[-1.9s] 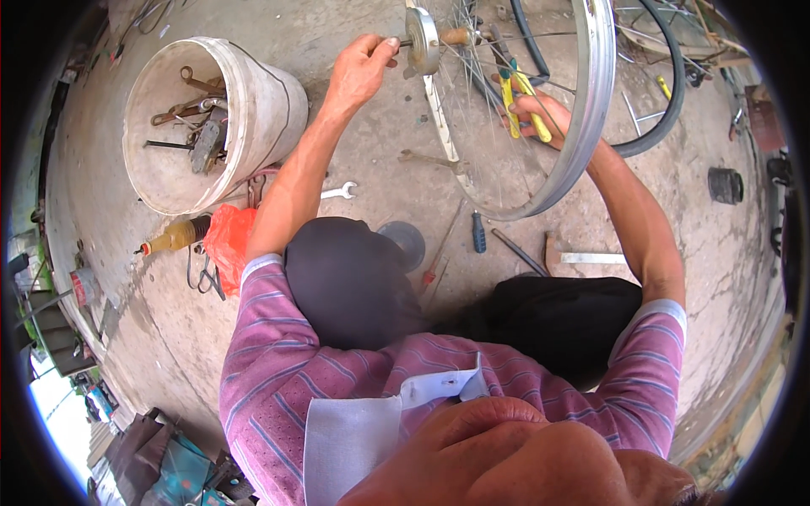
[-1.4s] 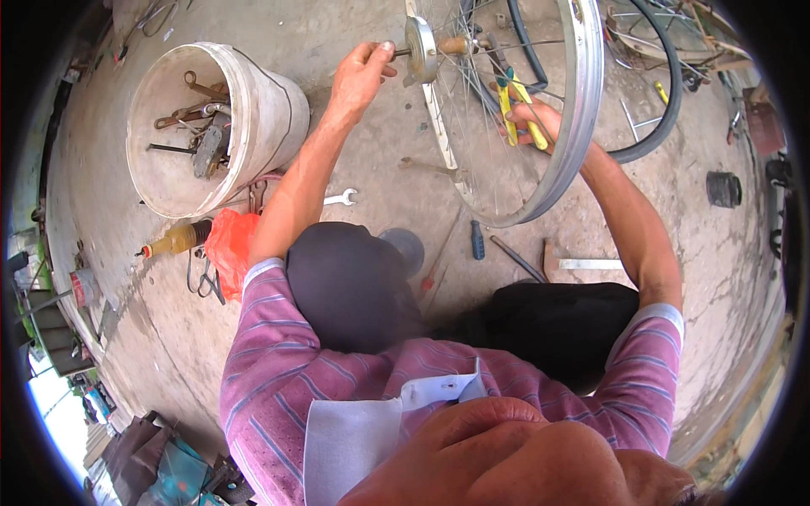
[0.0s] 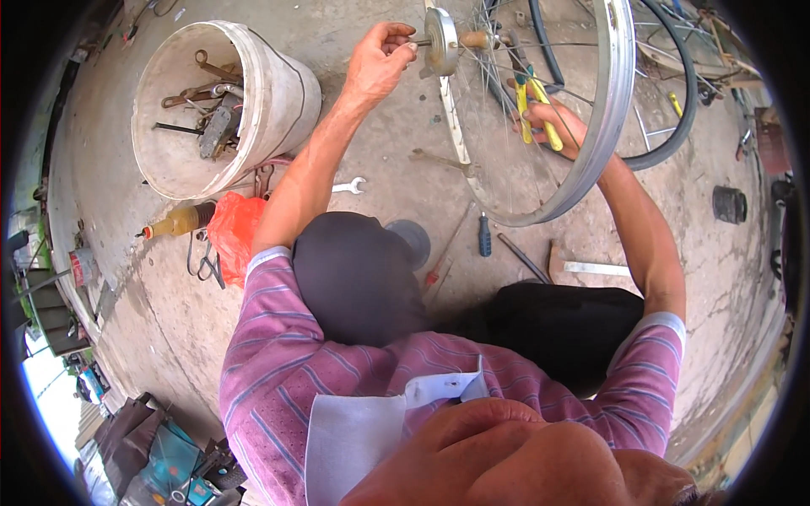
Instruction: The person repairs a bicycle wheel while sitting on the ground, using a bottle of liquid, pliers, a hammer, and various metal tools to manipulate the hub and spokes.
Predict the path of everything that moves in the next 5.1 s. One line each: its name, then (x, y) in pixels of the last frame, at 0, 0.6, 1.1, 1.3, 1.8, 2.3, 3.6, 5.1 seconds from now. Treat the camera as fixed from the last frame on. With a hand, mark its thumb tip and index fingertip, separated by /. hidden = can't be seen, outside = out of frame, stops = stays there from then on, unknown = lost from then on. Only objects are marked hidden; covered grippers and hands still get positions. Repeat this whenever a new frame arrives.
spoked bicycle wheel: (532, 82) (532, 83) (536, 84) (533, 81) (538, 81) (543, 79) (544, 48) (551, 100)
yellow-handled pliers: (530, 99) (532, 102) (534, 100) (533, 100) (535, 99) (537, 96) (549, 103) (536, 114)
round metal brake cover with arm: (439, 42) (440, 43) (444, 42) (442, 41) (448, 33) (444, 31) (392, 119) (392, 119)
left hand: (411, 35)/(411, 31) (409, 34)/(414, 33) (405, 31)/(411, 41) (410, 35)/(414, 40) (468, 63)/outside (455, 66)/outside (485, 70)/(465, 11) (452, 82)/(442, 18)
right hand: (523, 112)/(514, 101) (528, 113)/(517, 104) (526, 113)/(515, 101) (526, 112)/(514, 101) (529, 112)/(519, 92) (537, 109)/(526, 93) (556, 110)/(540, 90) (537, 144)/(533, 116)

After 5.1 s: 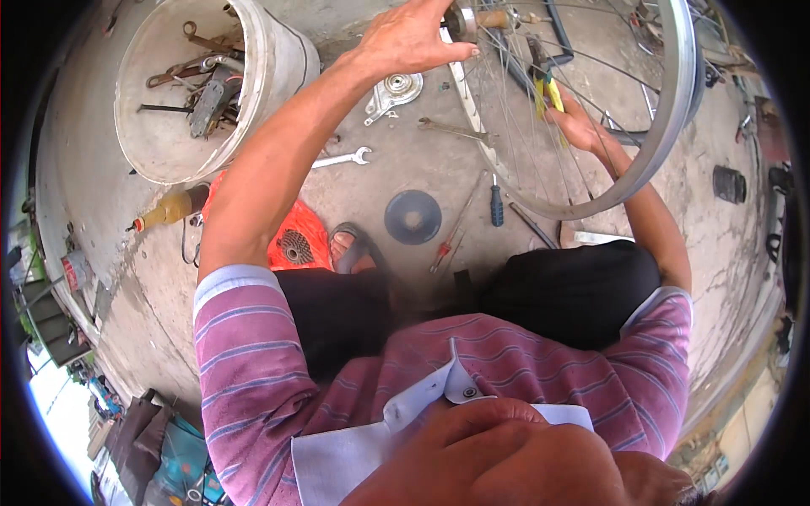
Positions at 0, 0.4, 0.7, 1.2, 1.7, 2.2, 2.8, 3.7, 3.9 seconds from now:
spoked bicycle wheel: (570, 70) (559, 69) (571, 62) (574, 77) (576, 91) (567, 66) (563, 65) (483, 57) (472, 49)
yellow-handled pliers: (545, 82) (546, 156) (546, 156) (546, 156) (546, 156) (546, 156) (546, 156) (546, 156) (549, 162)
small rusty open-end spanner: (449, 129) (449, 129) (449, 129) (470, 137) (419, 116) (356, 96) (356, 96) hidden hidden
left hand: (466, 47)/outside (464, 44)/outside (481, 41)/outside (457, 138)/(454, 127) (369, 94)/(364, 86) (476, 56)/(467, 38) (504, 74)/(494, 45) (455, 6)/(441, 1) (444, 15)/(432, 1)
right hand: (545, 112)/(540, 84) (545, 111)/(542, 106) unknown

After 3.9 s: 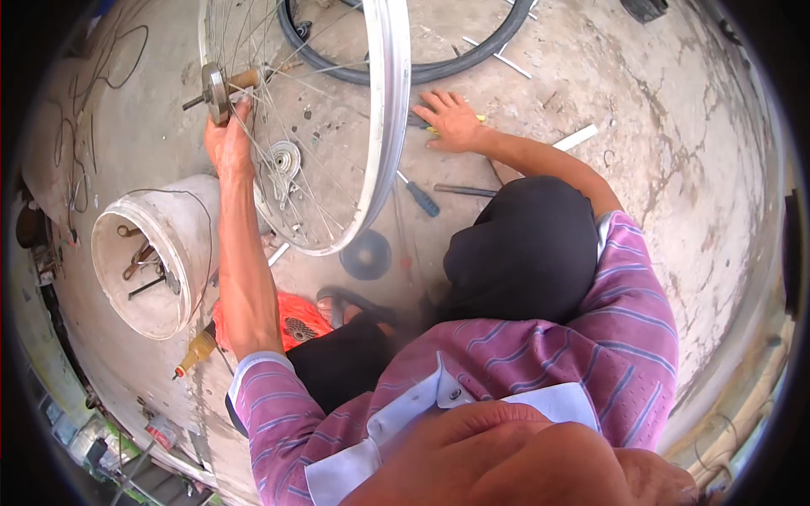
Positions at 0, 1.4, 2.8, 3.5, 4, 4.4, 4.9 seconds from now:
spoked bicycle wheel: (304, 95) (366, 143) (356, 153) (358, 158) (359, 151) stops
yellow-handled pliers: (445, 124) (448, 51) stops
silver T-handle socket wrench: (499, 57) (499, 57) (535, 79) (531, 81) (521, 82) (526, 90) (529, 91)
left hand: (246, 104)/(237, 98) (364, 147)/(346, 141) (347, 218)/(341, 200) (344, 264)/(341, 247) (344, 291)/(333, 278) (322, 338)/(307, 334) (308, 284)/(297, 280)
right hand: (431, 142)/(416, 108) (533, 50)/(517, 35) (471, 15)/(471, 23) (466, 44)/(466, 34) (505, 71)/(512, 57) (520, 89)/(522, 71) (526, 88)/(526, 70)

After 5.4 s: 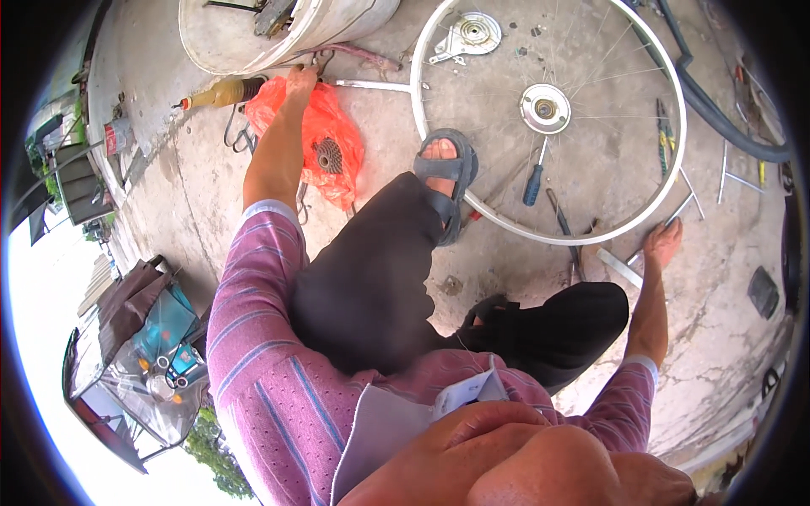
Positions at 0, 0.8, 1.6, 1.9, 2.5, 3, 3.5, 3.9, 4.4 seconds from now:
claw hammer with metal handle: (616, 266) (616, 266) (620, 270) (618, 276) (696, 310) (583, 98) (529, 142) (484, 85) (412, 107)
rusty T-handle wrench: hidden hidden (431, 102) (445, 111) (554, 182) (625, 225) (594, 205) (605, 168) (573, 115)
silver T-handle socket wrench: (663, 226) (667, 234) (661, 250) stops
left hand: (312, 64)/(307, 67) (307, 60)/(301, 64) (371, 99)/(375, 88) (388, 98)/(391, 87) (502, 90)/(523, 100) (598, 134)/(613, 164) (517, 119)/(514, 142) (502, 76)/(510, 70) (430, 94)/(432, 91)
right hand: (664, 222)/(678, 215) (667, 235)/(682, 229) (631, 291)/(644, 277) (625, 296)/(638, 283) (662, 339)/(670, 336) (582, 199)/(598, 183) (564, 208)/(573, 196) (577, 181)/(583, 172) (577, 122)/(562, 131)

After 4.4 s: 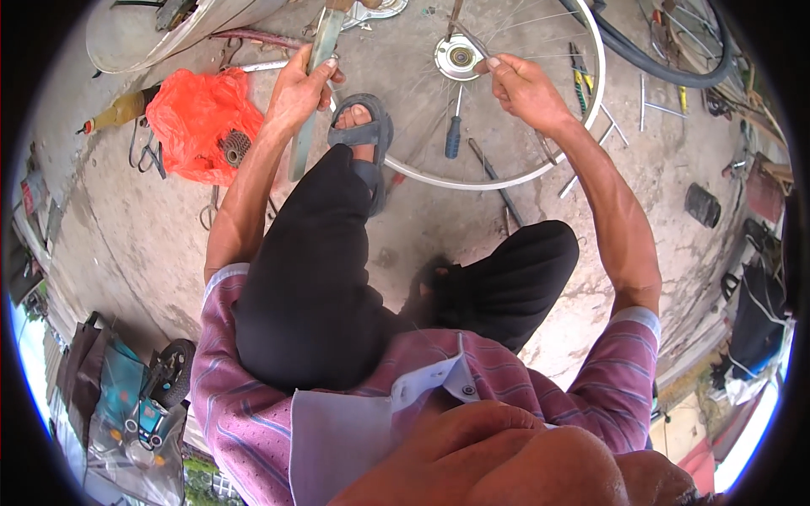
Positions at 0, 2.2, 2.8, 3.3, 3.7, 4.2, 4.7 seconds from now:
claw hammer with metal handle: (314, 78) outside (294, 50) outside (251, 27) (292, 38) hidden
rusty T-handle wrench: (487, 57) (465, 38) stops
right hand: (492, 63)/(477, 75) (480, 52)/(485, 56) (484, 54)/(492, 55) (485, 53)/(490, 54) (491, 55)/(496, 57) stops

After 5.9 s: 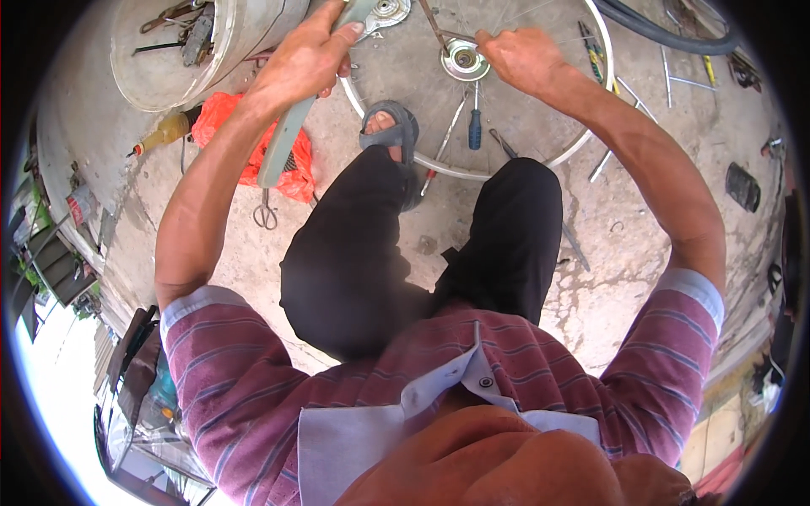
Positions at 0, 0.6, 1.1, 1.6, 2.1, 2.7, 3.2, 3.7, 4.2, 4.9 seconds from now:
claw hammer with metal handle: (310, 78) (288, 66) (265, 87) (278, 87) (287, 86) (287, 107) (289, 104) (300, 88) outside (277, 84)
left hand: (361, 19)/(348, 5) outside (298, 19)/(302, 23) (325, 11)/(325, 15) (333, 23)/(332, 26) (342, 27)/(340, 38) (352, 27)/(347, 32) (357, 24)/(353, 32) unknown
right hand: (498, 50)/(497, 45) (497, 53)/(497, 49) (493, 40)/(493, 36) (501, 59)/(497, 52) (497, 57)/(497, 50) (489, 66)/(493, 58) (486, 56)/(492, 56) (492, 53)/(497, 51) (496, 52)/(500, 53) (486, 45)/(496, 45)

